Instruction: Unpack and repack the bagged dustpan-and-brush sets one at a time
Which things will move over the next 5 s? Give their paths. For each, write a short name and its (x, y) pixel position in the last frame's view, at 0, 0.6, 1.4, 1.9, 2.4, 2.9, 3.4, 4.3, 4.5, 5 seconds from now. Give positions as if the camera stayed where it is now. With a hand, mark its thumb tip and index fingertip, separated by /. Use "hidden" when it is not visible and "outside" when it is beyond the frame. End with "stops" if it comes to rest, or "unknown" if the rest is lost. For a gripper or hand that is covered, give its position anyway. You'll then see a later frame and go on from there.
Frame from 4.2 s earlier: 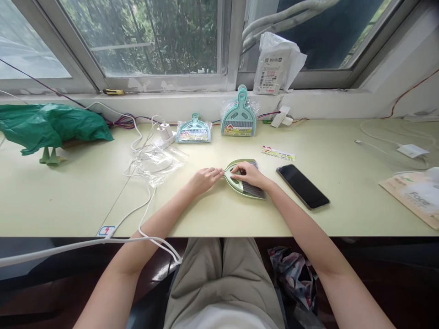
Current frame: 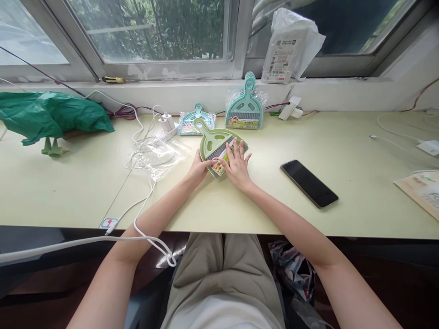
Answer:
left hand: (218, 161)/(211, 145) (214, 158)/(205, 141) (215, 158)/(204, 139) (212, 154)/(206, 138) (214, 156)/(205, 137) (214, 157)/(206, 139) (215, 157)/(207, 139) (209, 149)/(210, 140) (213, 159)/(212, 142) (211, 159)/(211, 144)
right hand: (222, 157)/(225, 143) (244, 150)/(245, 149) (238, 146)/(233, 147) (229, 156)/(230, 152) stops

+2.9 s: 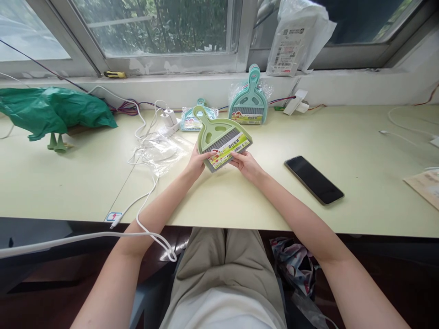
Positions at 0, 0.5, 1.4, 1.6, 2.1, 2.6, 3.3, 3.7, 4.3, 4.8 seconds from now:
left hand: (217, 152)/(208, 134) (217, 153)/(209, 135) (212, 144)/(213, 135) (216, 154)/(214, 138) (213, 154)/(213, 140) (212, 155)/(213, 139) (212, 155)/(213, 139) (215, 155)/(215, 140) (216, 154)/(213, 137) (219, 157)/(209, 131)

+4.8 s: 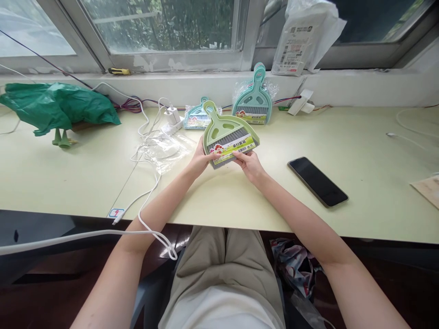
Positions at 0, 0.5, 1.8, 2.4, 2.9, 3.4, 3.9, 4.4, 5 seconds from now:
green dustpan and brush set: (228, 135) (229, 135) (229, 136) (229, 135) (229, 135) (230, 136) (237, 132) (234, 137) (234, 139)
printed paper label strip: (232, 149) (233, 149) (232, 151) (231, 151) (233, 150) (233, 149) (241, 145) (239, 149) (238, 150)
left hand: (222, 156)/(213, 130) (219, 156)/(213, 129) (220, 158)/(215, 130) (219, 156)/(213, 129) (218, 156)/(214, 131) (213, 157)/(214, 131) (192, 139)/(189, 134) (192, 151)/(189, 152) (185, 155)/(186, 141)
right hand: (233, 152)/(234, 148) (233, 152)/(234, 147) (249, 142)/(243, 143) (245, 141)/(240, 143) (237, 149)/(237, 147) (236, 149)/(238, 146) (244, 145)/(246, 142) (243, 148)/(243, 144) (242, 149)/(242, 146)

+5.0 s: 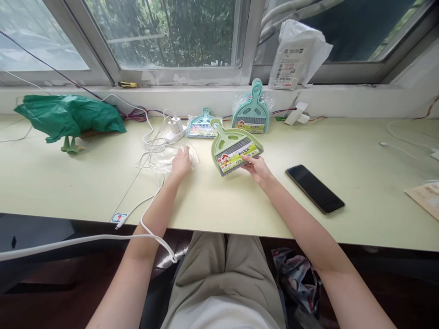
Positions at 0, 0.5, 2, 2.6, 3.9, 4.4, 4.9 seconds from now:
clear plastic bag: (175, 158) (191, 156) (199, 125) (192, 123) (215, 137) (221, 136) (226, 132)
left hand: (187, 162)/(189, 148) (202, 162)/(206, 150) (189, 142)/(166, 135) (182, 138)/(179, 136) (214, 155)/(215, 143) (219, 156)/(222, 147) (223, 160)/(226, 153)

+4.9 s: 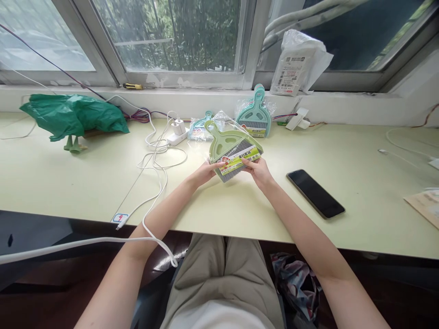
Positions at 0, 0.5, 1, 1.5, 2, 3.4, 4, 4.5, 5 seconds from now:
green dustpan and brush set: (233, 150) (237, 147) (237, 146) (233, 143) (237, 144) (236, 141) (241, 137) (234, 144) (211, 169)
printed paper label strip: (239, 160) (240, 158) (240, 158) (238, 155) (240, 159) (241, 156) (244, 152) (238, 157) (220, 177)
clear plastic bag: (230, 135) (234, 134) (236, 130) (234, 128) (239, 130) (238, 129) (242, 132) (234, 140) (213, 169)
left hand: (225, 162)/(228, 156) (230, 170)/(228, 155) (228, 162)/(230, 157) (227, 160)/(226, 154) (229, 163)/(229, 155) (228, 161)/(229, 154) (233, 172)/(241, 164) (217, 155)/(231, 158) unknown
right hand: (241, 158)/(242, 156) (243, 158)/(246, 155) (243, 158)/(245, 154) (243, 157)/(244, 154) (251, 151)/(248, 153) (251, 151)/(249, 150) (249, 153)/(251, 147) (243, 157)/(245, 154) (227, 171)/(225, 166)

